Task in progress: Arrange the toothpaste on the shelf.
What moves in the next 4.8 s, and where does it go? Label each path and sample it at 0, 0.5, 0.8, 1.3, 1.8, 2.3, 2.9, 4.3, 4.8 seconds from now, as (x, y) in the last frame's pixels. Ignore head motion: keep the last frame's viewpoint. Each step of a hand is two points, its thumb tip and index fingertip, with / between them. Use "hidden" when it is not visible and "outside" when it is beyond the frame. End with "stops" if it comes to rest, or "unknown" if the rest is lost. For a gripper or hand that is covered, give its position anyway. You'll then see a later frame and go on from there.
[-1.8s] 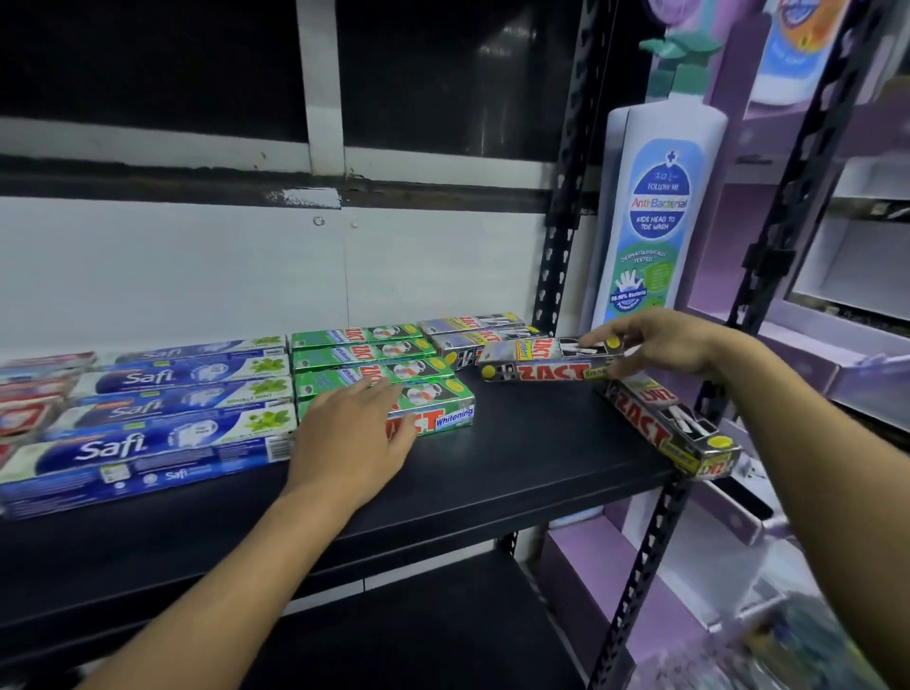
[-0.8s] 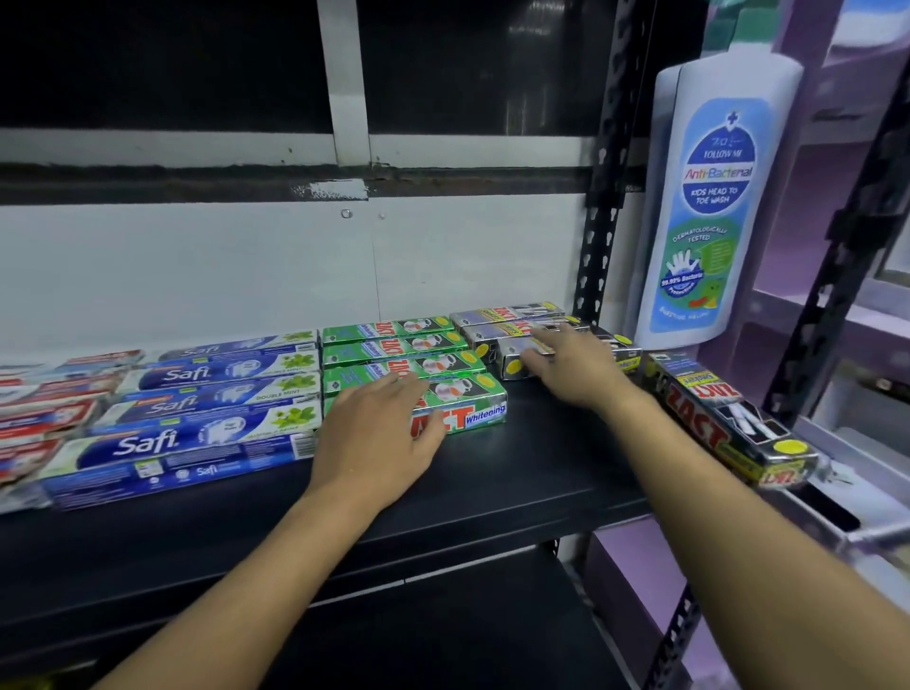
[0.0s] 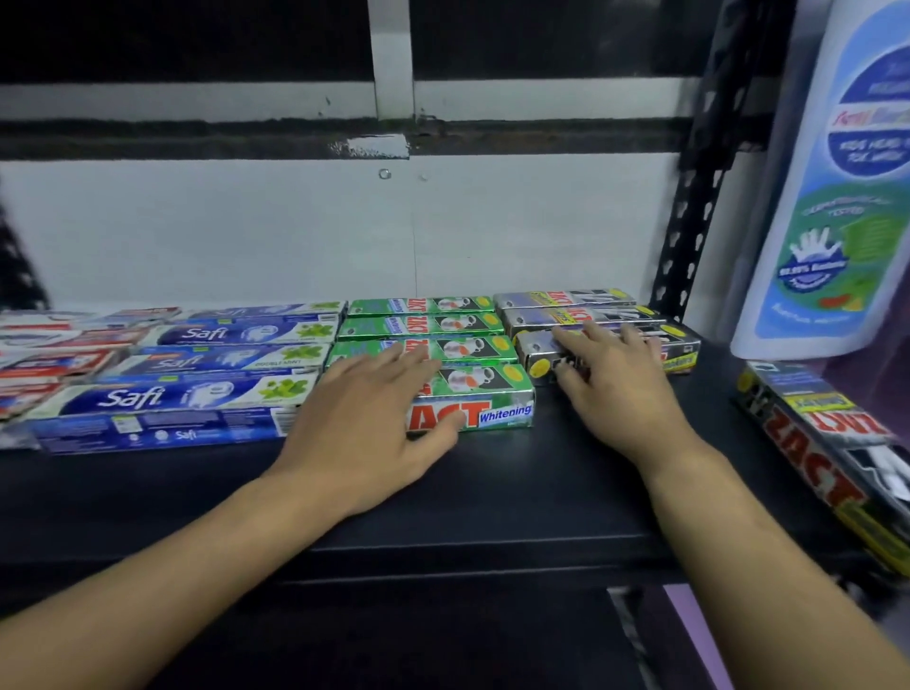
black and silver Zact toothpaste box: (839, 455) (839, 455) (839, 455) (839, 455) (839, 455) (839, 455) (792, 457) (638, 411) (631, 388)
left hand: (465, 411)/(445, 345) (467, 412)/(448, 349) (467, 414)/(446, 355) (466, 413)/(444, 355) (461, 412)/(439, 357) (455, 407)/(432, 351) (449, 410)/(434, 350) (449, 403)/(443, 350) (455, 404)/(447, 366)
right hand: (562, 363)/(553, 335) (563, 358)/(551, 324) (566, 361)/(550, 330) (569, 357)/(552, 329) (569, 363)/(554, 336) (628, 376)/(623, 357) (801, 476)/(814, 450) (581, 431)/(605, 380) (560, 398)/(591, 358)

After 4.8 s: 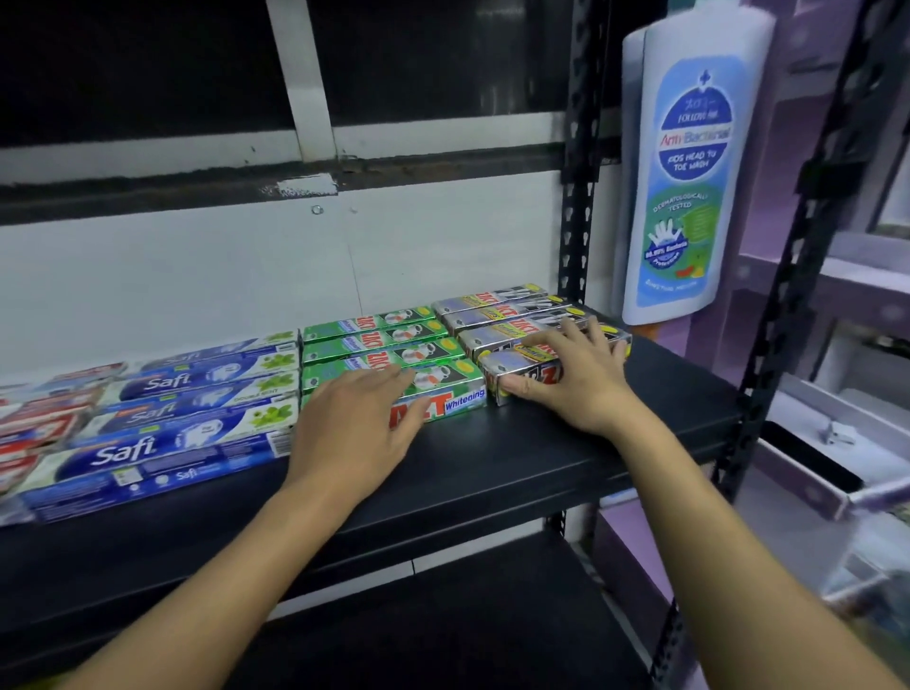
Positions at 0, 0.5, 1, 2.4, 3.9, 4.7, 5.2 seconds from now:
left hand: (425, 399)/(411, 371) (428, 402)/(415, 381) (429, 401)/(416, 382) (441, 380)/(423, 356) (486, 342)/(492, 329) (419, 355)/(410, 338) (387, 334)/(387, 338)
right hand: (505, 379)/(521, 345) (510, 373)/(520, 339) (509, 371)/(519, 335) (505, 366)/(531, 317) (511, 359)/(534, 329) (501, 373)/(530, 326) (501, 371)/(527, 327)

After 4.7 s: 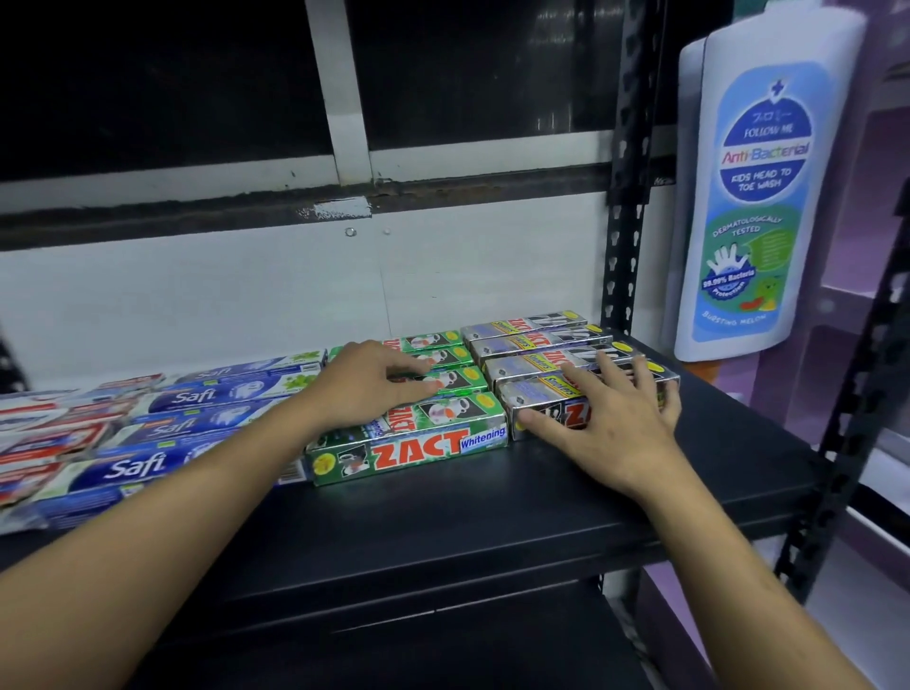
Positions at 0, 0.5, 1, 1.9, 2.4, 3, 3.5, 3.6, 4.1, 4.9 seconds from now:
left hand: (437, 384)/(431, 366) (408, 360)/(410, 363) (408, 350)/(403, 339) (410, 352)/(405, 336) (352, 386)/(352, 355) (178, 480)/(198, 434) (188, 482)/(202, 445) (185, 483)/(202, 447) (162, 496)/(198, 452) (199, 431)/(211, 417)
right hand: (523, 411)/(562, 359) (523, 409)/(558, 360) (522, 411)/(554, 359) (520, 412)/(552, 362) (521, 414)/(547, 367) (361, 460)/(382, 396) (368, 452)/(359, 412) stops

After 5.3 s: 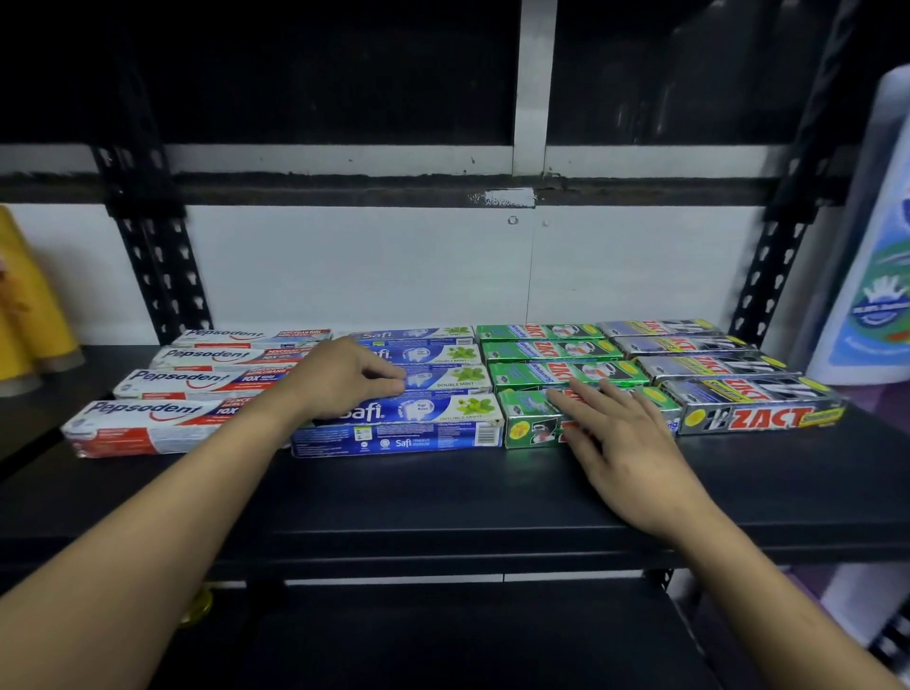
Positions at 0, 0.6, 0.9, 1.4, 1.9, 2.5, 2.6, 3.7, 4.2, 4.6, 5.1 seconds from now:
left hand: (400, 387)/(404, 374) (406, 352)/(410, 356) (400, 351)/(403, 355) (408, 352)/(403, 348) (419, 351)/(407, 339) (193, 382)/(184, 365) (149, 384)/(142, 367) (148, 404)/(129, 388) (146, 404)/(127, 387) (119, 388)/(117, 373) (103, 390)/(118, 381)
right hand: (567, 425)/(549, 386) (567, 423)/(557, 378) (568, 419)/(557, 381) (567, 422)/(556, 379) (567, 422)/(556, 382) (399, 431)/(400, 387) (339, 428)/(345, 381) (253, 465)/(272, 371) (249, 455)/(269, 360) (303, 361)/(299, 345) (306, 366)/(302, 358)

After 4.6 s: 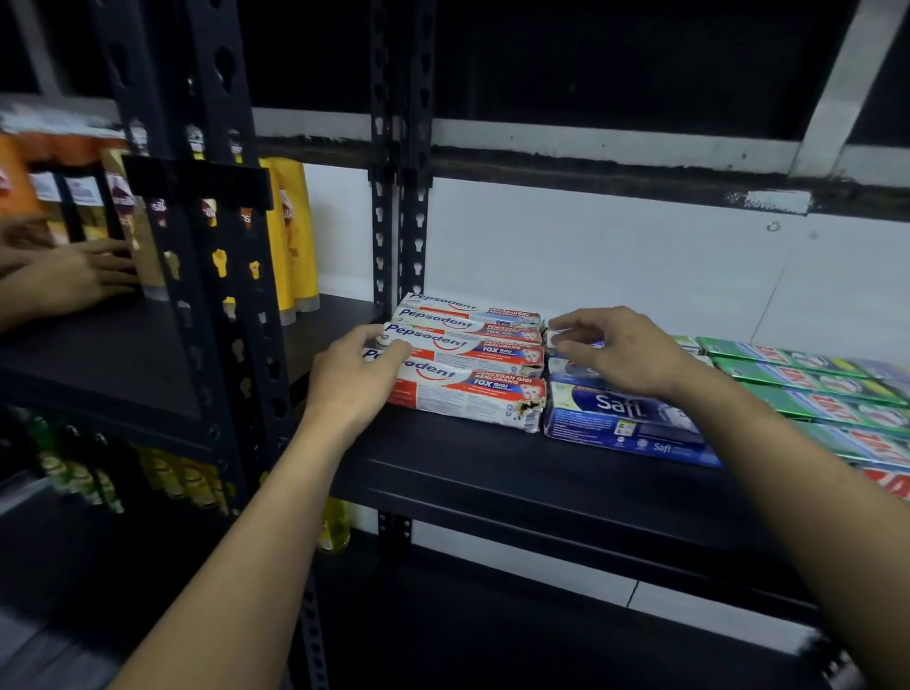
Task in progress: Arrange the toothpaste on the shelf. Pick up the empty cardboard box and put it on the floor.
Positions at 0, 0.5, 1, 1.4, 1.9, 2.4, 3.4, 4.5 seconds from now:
left hand: (404, 337)/(392, 323) (390, 337)/(395, 331) (386, 339)/(402, 344) (387, 336)/(396, 333) (406, 345)/(394, 329) (630, 481)/(604, 413) outside outside
right hand: (560, 343)/(549, 326) (553, 348)/(542, 339) (552, 345)/(537, 338) (562, 330)/(543, 321) (553, 344)/(547, 322) (736, 462)/(717, 384) outside unknown

